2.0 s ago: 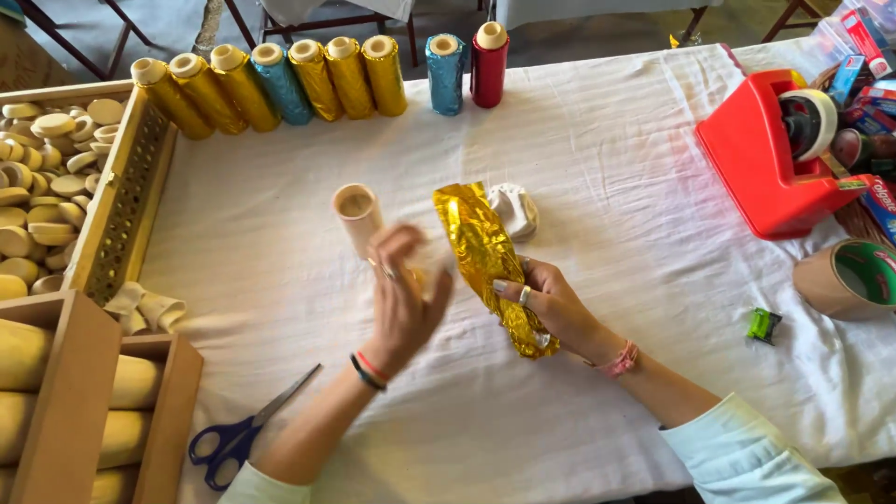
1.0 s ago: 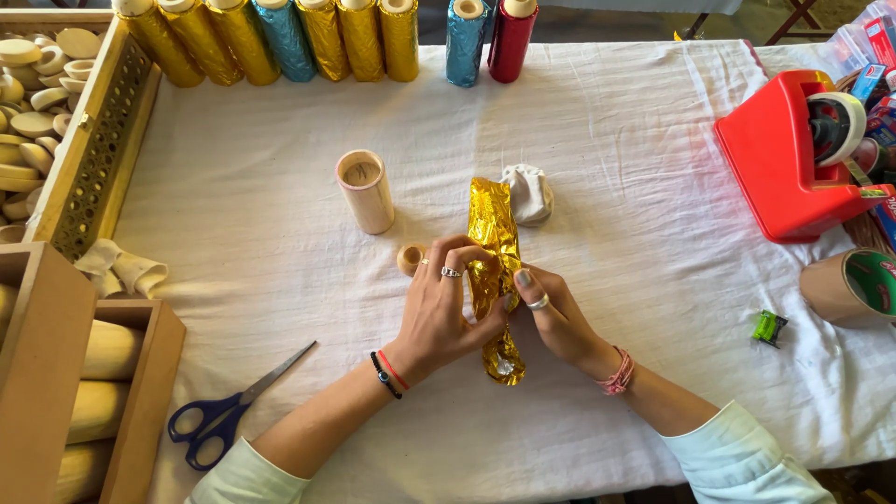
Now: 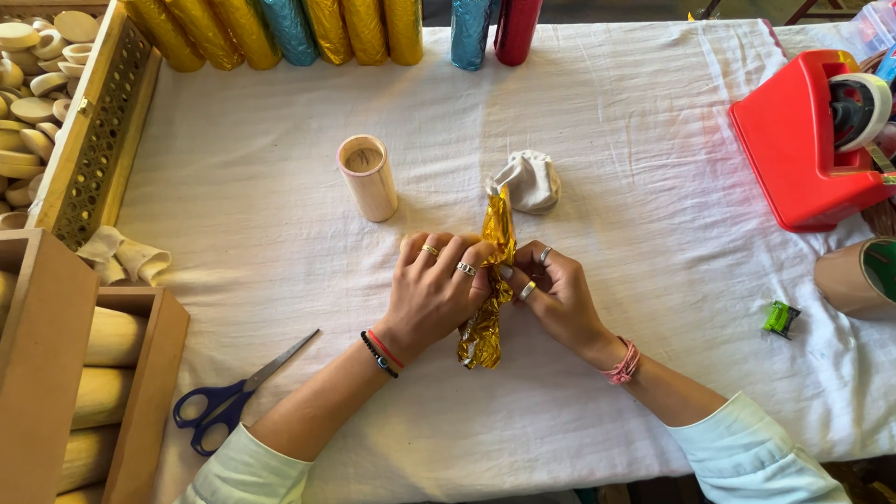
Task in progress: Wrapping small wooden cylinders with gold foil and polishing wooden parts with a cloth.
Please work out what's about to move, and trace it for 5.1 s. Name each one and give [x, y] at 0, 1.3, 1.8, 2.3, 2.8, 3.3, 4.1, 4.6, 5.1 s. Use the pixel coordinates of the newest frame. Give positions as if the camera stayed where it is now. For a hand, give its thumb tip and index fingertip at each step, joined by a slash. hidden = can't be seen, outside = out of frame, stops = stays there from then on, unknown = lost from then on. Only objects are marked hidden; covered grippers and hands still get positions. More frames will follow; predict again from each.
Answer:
gold and silver foil sheet: [490, 280] [515, 239] [530, 231] [521, 203] [517, 199] [530, 230] [502, 225] [491, 264] [487, 296]
left hand: [485, 268]/[487, 248] [442, 228]/[445, 220] [502, 288]/[500, 254] [472, 260]/[483, 251] [467, 260]/[475, 252] [444, 226]/[450, 234] [420, 252]/[419, 261] [463, 307]/[471, 292] [540, 381]/[529, 267]
right hand: [505, 273]/[505, 273] [556, 238]/[536, 237] [572, 228]/[554, 224] [549, 248]/[535, 251] [538, 246]/[532, 228] [583, 223]/[580, 224] [582, 205]/[572, 209] [559, 297]/[566, 295] [564, 292]/[592, 303]

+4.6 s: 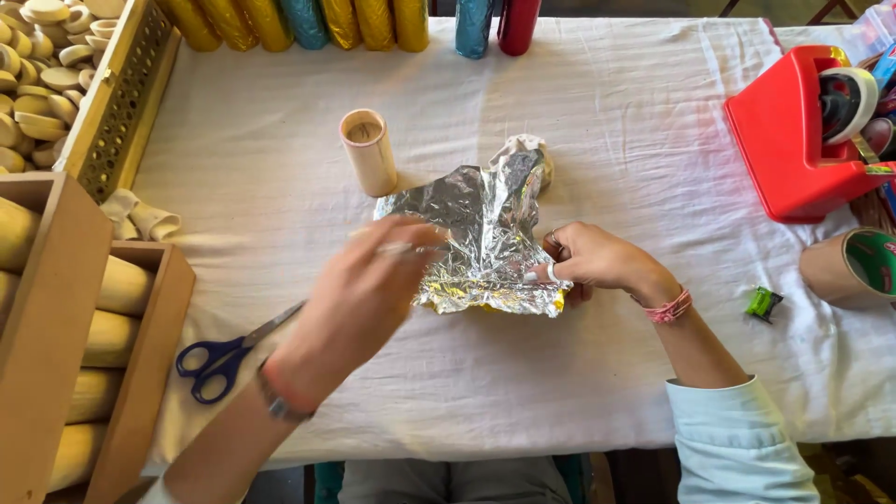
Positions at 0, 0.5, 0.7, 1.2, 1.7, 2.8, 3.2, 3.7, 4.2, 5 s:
gold and silver foil sheet: [473, 241] [467, 271] [470, 272] [469, 287] [466, 279] [471, 279] [483, 295] [480, 288] [487, 310] [482, 309]
left hand: [434, 266]/[441, 251] [509, 352]/[506, 243] [511, 361]/[510, 247] [504, 371]/[495, 262] [468, 487]/[487, 373] [569, 453]/[597, 353] [458, 244]/[434, 213] [421, 241]/[409, 225] [450, 267]/[446, 261] [431, 248]/[423, 233]
right hand: [535, 276]/[543, 276] [541, 272]/[567, 285] [581, 215]/[596, 221] [488, 267]/[474, 213] [467, 279]/[460, 215] [519, 265]/[470, 209] [487, 269]/[472, 209] [476, 260]/[491, 195] [513, 252]/[509, 242] [522, 237]/[533, 228]

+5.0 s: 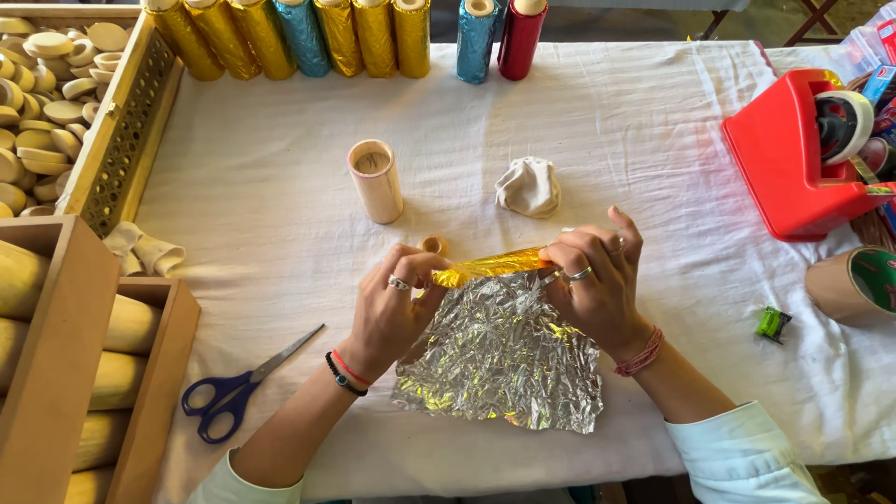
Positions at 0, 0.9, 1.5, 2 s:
left hand: [446, 279]/[438, 265] [452, 283]/[435, 269] [467, 298]/[458, 262] [477, 300]/[472, 271]
right hand: [537, 262]/[549, 254] [581, 231]/[575, 233] [508, 287]/[523, 245] [512, 286]/[513, 275]

